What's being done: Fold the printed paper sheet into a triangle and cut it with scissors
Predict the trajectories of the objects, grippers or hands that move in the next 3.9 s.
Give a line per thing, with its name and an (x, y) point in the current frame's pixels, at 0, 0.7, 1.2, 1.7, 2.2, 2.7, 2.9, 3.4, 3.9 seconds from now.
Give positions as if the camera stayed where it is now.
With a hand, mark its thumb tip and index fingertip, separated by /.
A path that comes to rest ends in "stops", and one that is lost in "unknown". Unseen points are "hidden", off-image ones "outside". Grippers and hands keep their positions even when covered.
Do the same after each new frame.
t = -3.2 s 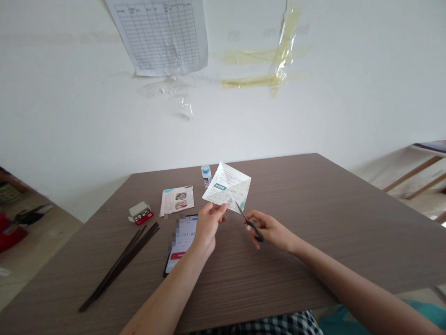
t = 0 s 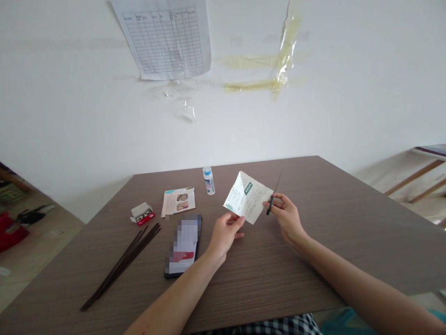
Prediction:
white printed paper square with green label: (247, 196) (244, 195) (238, 194) (228, 188) (224, 185) stops
black-handled scissors: (271, 200) (270, 201) (266, 206) (252, 220) (249, 230) stops
left hand: (251, 215)/(243, 219) (243, 213)/(238, 216) (237, 211)/(232, 212) (230, 204)/(223, 206) (230, 201)/(220, 206) (232, 202)/(222, 206) stops
right hand: (260, 202)/(270, 197) (258, 204)/(268, 199) (255, 205)/(260, 206) (244, 223)/(246, 228) (241, 238)/(243, 239) stops

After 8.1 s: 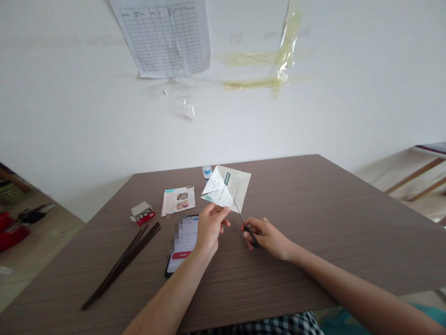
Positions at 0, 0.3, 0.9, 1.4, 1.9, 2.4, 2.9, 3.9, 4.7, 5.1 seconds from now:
white printed paper square with green label: (226, 188) (226, 189) (228, 188) (229, 189) (228, 189) (230, 189) (231, 190) (226, 188) (242, 212) (247, 213)
black-handled scissors: (245, 226) (245, 227) (245, 227) (245, 226) (245, 226) (245, 224) (245, 224) (246, 227) (268, 201) (264, 205)
left hand: (233, 206)/(226, 209) (234, 202)/(224, 207) (233, 202)/(225, 209) (234, 201)/(226, 209) (234, 202)/(226, 210) (236, 203)/(227, 211) (235, 204)/(227, 212) (231, 203)/(224, 209) (241, 220)/(238, 223) (239, 217)/(232, 223)
right hand: (238, 234)/(242, 236) (239, 235)/(240, 236) (238, 235)/(240, 235) (237, 234)/(240, 235) (236, 234)/(240, 235) (238, 233)/(240, 233) (238, 231)/(241, 232) (240, 236)/(243, 237) (260, 205)/(261, 197) (260, 210)/(260, 203)

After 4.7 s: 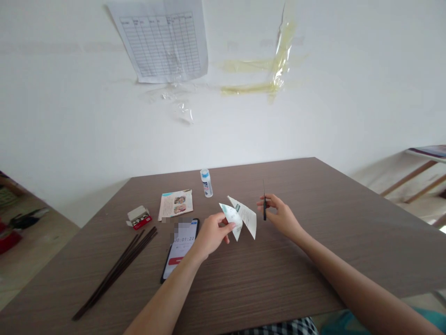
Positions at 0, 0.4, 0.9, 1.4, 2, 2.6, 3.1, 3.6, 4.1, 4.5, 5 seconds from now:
white printed paper square with green label: (239, 217) (244, 218) (240, 212) (243, 202) (239, 202) (238, 204) (223, 193) (217, 190) stops
black-handled scissors: (265, 205) (262, 209) (257, 211) (264, 201) (261, 204) (259, 206) (256, 215) (245, 230) stops
left hand: (238, 224)/(235, 228) (236, 221)/(228, 227) (229, 213)/(226, 215) (236, 218)/(228, 222) (241, 217)/(238, 221) (241, 219)/(237, 220) (231, 210)/(224, 214) (224, 206)/(218, 210) (229, 206)/(220, 211) stops
right hand: (258, 209)/(258, 201) (257, 214)/(257, 207) (250, 216)/(250, 208) (253, 206)/(258, 199) (249, 208)/(255, 203) (247, 209)/(254, 205) (246, 213)/(247, 210) (234, 235)/(239, 239) (232, 239)/(237, 242) stops

